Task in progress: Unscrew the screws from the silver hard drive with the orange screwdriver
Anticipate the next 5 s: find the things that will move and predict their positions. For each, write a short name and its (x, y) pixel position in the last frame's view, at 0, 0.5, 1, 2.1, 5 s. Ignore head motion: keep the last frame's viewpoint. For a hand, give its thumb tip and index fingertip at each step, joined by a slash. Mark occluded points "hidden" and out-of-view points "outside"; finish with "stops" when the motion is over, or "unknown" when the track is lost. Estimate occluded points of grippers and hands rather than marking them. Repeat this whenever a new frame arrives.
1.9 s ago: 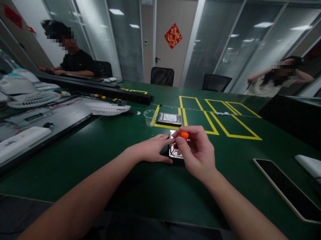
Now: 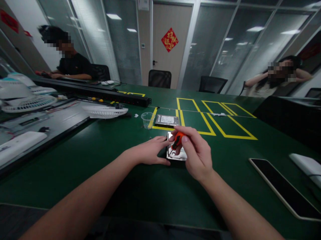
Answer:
right hand: (183, 139)/(174, 129) (179, 140)/(174, 129) (176, 142)/(173, 131) (176, 141)/(173, 131) (173, 143)/(171, 132)

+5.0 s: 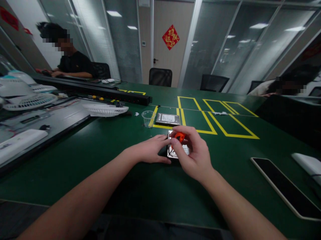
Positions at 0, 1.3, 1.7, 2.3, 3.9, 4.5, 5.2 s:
right hand: (173, 142)/(172, 131) (173, 143)/(171, 131) (171, 144)/(169, 133) (172, 141)/(170, 131) (179, 138)/(174, 127) (181, 137)/(174, 128) (181, 137)/(175, 128)

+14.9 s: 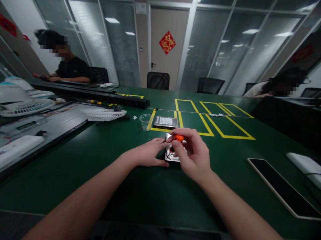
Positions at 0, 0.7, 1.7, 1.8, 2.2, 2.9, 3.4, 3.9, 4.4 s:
right hand: (173, 142)/(172, 133) (178, 141)/(170, 131) (175, 141)/(172, 134) (174, 142)/(172, 134) (174, 143)/(171, 135) (175, 141)/(173, 133) (180, 140)/(171, 131) (176, 141)/(173, 133) (179, 141)/(171, 130)

